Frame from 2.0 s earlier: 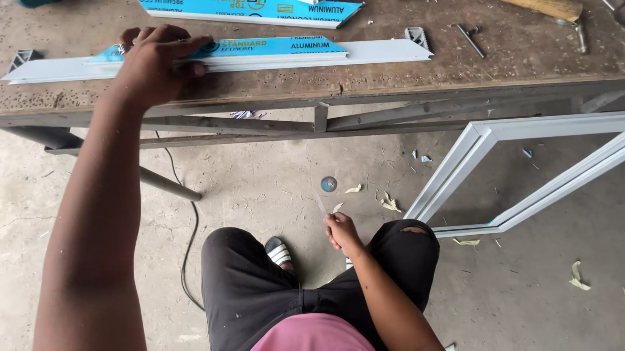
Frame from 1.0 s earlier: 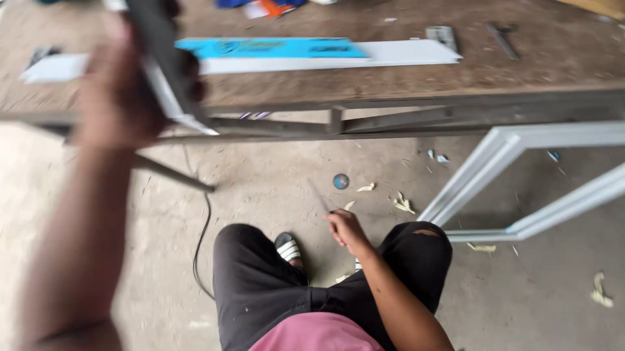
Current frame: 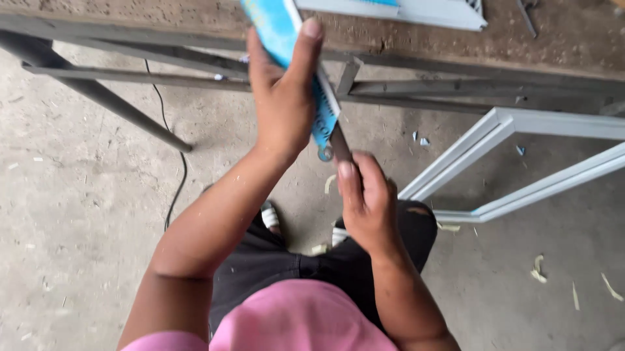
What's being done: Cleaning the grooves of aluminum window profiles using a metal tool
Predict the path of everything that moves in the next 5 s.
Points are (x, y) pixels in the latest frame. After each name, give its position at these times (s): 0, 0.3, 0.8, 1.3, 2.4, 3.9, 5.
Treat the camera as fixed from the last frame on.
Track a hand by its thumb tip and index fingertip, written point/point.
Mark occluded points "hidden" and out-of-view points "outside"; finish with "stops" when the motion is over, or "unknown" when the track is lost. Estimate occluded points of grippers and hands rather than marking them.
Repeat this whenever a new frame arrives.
flat metal file: (342, 151) (350, 194) (344, 194) (354, 184) (352, 173) (329, 215) (283, 201)
short aluminum profile with blue film: (293, 59) (237, 36) (295, 58) outside outside stops
white mitered aluminum profile with blue backing: outside outside outside outside hidden (330, 38) (318, 67)
white mitered aluminum profile: outside outside outside outside hidden (320, 38) (327, 69)
strip of masking tape: hidden hidden hidden hidden hidden (322, 135) (303, 161)
left hand: (310, 31)/(292, 37) (244, 3)/(233, 4) (321, 55)/(301, 54) (213, 5)/outside unknown
right hand: (347, 172)/(337, 173) (363, 224)/(349, 233) (358, 213)/(337, 232) (364, 202)/(352, 210) (353, 183)/(350, 203) (326, 183)/(336, 162) (317, 165)/(319, 152)

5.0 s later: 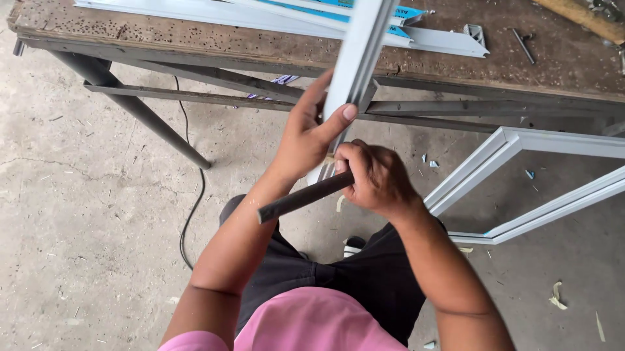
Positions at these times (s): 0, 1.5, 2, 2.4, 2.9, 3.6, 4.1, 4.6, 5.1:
flat metal file: (311, 195) (377, 114) (398, 134) (396, 128) (399, 175) (349, 177) (447, 123) (399, 128) (395, 147)
white mitered aluminum profile with blue backing: (353, 73) (210, 59) (224, 66) (197, 60) (256, 61) (205, 57) (303, 67) (312, 98) (293, 100)
white mitered aluminum profile: (361, 75) (219, 50) (234, 57) (209, 48) (269, 54) (204, 69) (295, 68) (321, 99) (285, 100)
strip of masking tape: (331, 159) hidden (366, 171) (365, 167) (361, 182) (321, 153) (378, 141) hidden hidden
left hand: (355, 110)/(335, 67) (317, 143)/(259, 107) (311, 141)/(254, 106) (326, 154)/(264, 124) (326, 117)/(267, 86) (279, 66)/(261, 62) (342, 154)/(335, 131) (324, 145)/(332, 148) (275, 135)/(311, 129)
right hand: (343, 163)/(345, 152) (333, 162)/(353, 157) (341, 170)/(363, 162) (340, 167)/(363, 161) (348, 167)/(362, 177) (327, 167)/(330, 174) (392, 145)/(403, 135) (378, 155)/(387, 158) (381, 155)/(387, 169)

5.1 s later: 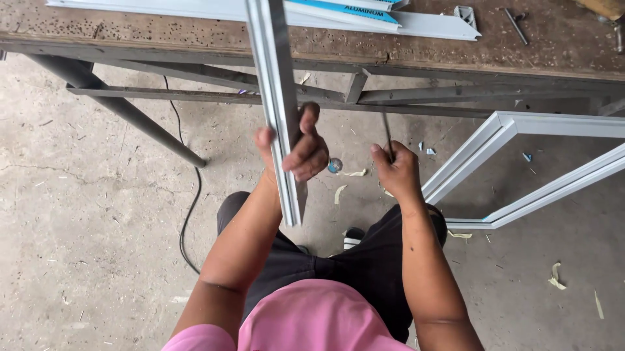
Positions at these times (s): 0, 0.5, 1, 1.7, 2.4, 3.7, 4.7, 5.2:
flat metal file: (388, 138) (354, 171) (355, 146) (324, 206) (300, 192) (398, 130) (431, 100) (372, 95)
white mitered aluminum profile with blue backing: (275, 98) (292, 103) (302, 116) (291, 120) (311, 120) (289, 123) (337, 154) (330, 162)
white mitered aluminum profile: (268, 98) (286, 104) (298, 116) (284, 120) (306, 120) (284, 123) (350, 160) (341, 168)
left hand: (261, 134)/(298, 125) (306, 128)/(313, 115) (300, 129)/(316, 127) (277, 121)/(308, 119) (306, 117)/(319, 129) (272, 145)/(298, 147) (334, 196)/(335, 154) (324, 190)/(324, 141)
right hand: (374, 147)/(381, 161) (331, 195)/(335, 187) (339, 179)/(335, 191) (317, 203)/(319, 197) (312, 192)/(313, 192) (389, 152)/(384, 142) (379, 124)/(399, 102) (382, 120)/(385, 112)

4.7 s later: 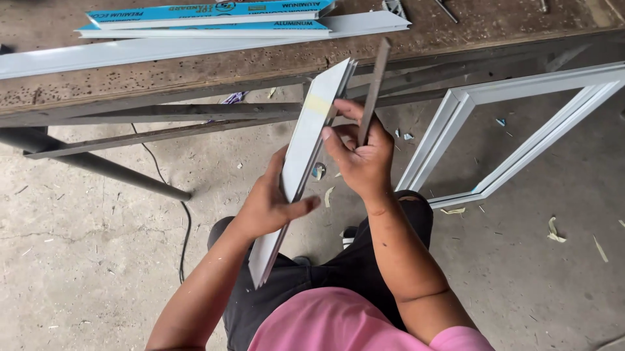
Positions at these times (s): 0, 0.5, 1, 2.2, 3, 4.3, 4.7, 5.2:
flat metal file: (373, 96) (319, 102) (324, 94) (409, 69) (375, 130) (316, 106) (309, 156) (306, 160)
white mitered aluminum profile with blue backing: (299, 166) (295, 174) (294, 180) (297, 211) (272, 165) (182, 40) (239, 56) (246, 59)
white mitered aluminum profile: (310, 170) (304, 179) (303, 182) (301, 216) (284, 173) (266, 25) stops
strip of masking tape: (316, 103) (311, 108) (312, 102) (346, 130) hidden hidden hidden hidden
left hand: (306, 207)/(299, 165) (296, 203)/(286, 155) (303, 197)/(289, 153) (290, 242)/(311, 207) (239, 215)/(250, 170) outside/(169, 6) (200, 6)/(211, 16) (214, 15)/(222, 24)
right hand: (330, 129)/(343, 104) (334, 123)/(334, 116) (330, 113)/(330, 102) (364, 97)/(365, 102) (371, 153)/(366, 149) (321, 130)/(313, 120) (329, 198)/(321, 182) (326, 195)/(317, 198)

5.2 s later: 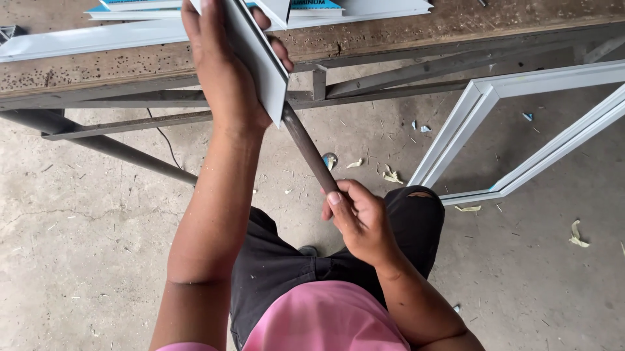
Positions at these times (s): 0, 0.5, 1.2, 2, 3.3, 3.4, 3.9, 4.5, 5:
flat metal file: (312, 156) (319, 137) (300, 164) (293, 165) (295, 171) (296, 177) (311, 100) (338, 146) (341, 162)
white mitered aluminum profile with blue backing: (252, 49) (282, 70) (211, 58) (206, 57) (219, 58) (226, 53) (266, 64) (248, 57) (241, 40)
left hand: (217, 1)/(227, 10) (257, 43)/(254, 34) (159, 10)/(204, 32) (151, 10)/(188, 1) (185, 8)/(190, 20) outside/(190, 7) (227, 21)/(235, 35) (227, 22)/(227, 30) (245, 59)/(241, 42)
right hand: (330, 193)/(322, 194) (322, 156)/(319, 161) (330, 210)/(326, 194) (323, 207)/(319, 194) (322, 212)/(317, 200) (326, 214)/(324, 197) (336, 152)/(335, 146) (345, 171)/(344, 168) (346, 184)/(348, 185)

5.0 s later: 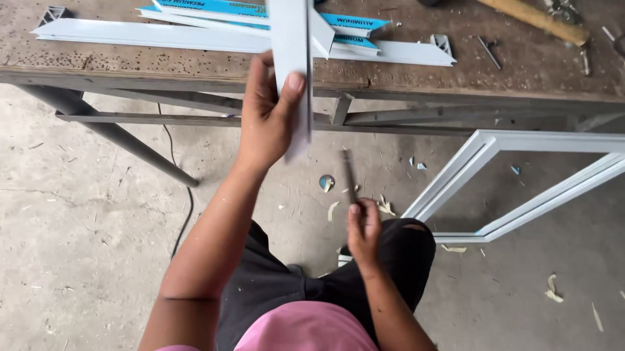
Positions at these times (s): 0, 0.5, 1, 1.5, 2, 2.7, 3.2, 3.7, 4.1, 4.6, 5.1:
flat metal file: (351, 183) (365, 206) (358, 157) (327, 191) (312, 178) (351, 173) (315, 178) (315, 182) (328, 187) stops
white mitered aluminum profile with blue backing: (291, 59) (286, 165) (273, 96) (255, 88) (270, 83) (219, 53) (248, 78) (261, 80) (261, 83) (264, 79) (268, 82)
left hand: (293, 76)/(288, 60) (275, 172)/(272, 139) (289, 97)/(289, 105) (248, 46)/(247, 68) (271, 49)/(263, 58) (242, 48)/(246, 66) (217, 41)/(251, 61) (239, 39)/(247, 68) (246, 47)/(259, 85) (247, 47)/(253, 77) (249, 45)/(257, 75)
right hand: (352, 205)/(354, 206) (368, 215)/(395, 205) (333, 190)/(335, 197) (347, 228)/(340, 225) (328, 203)/(328, 207) (361, 199)/(360, 206) (335, 217)/(315, 222) (333, 222)/(320, 225) (347, 227)/(329, 236) (342, 228)/(323, 240) (344, 232)/(324, 243)

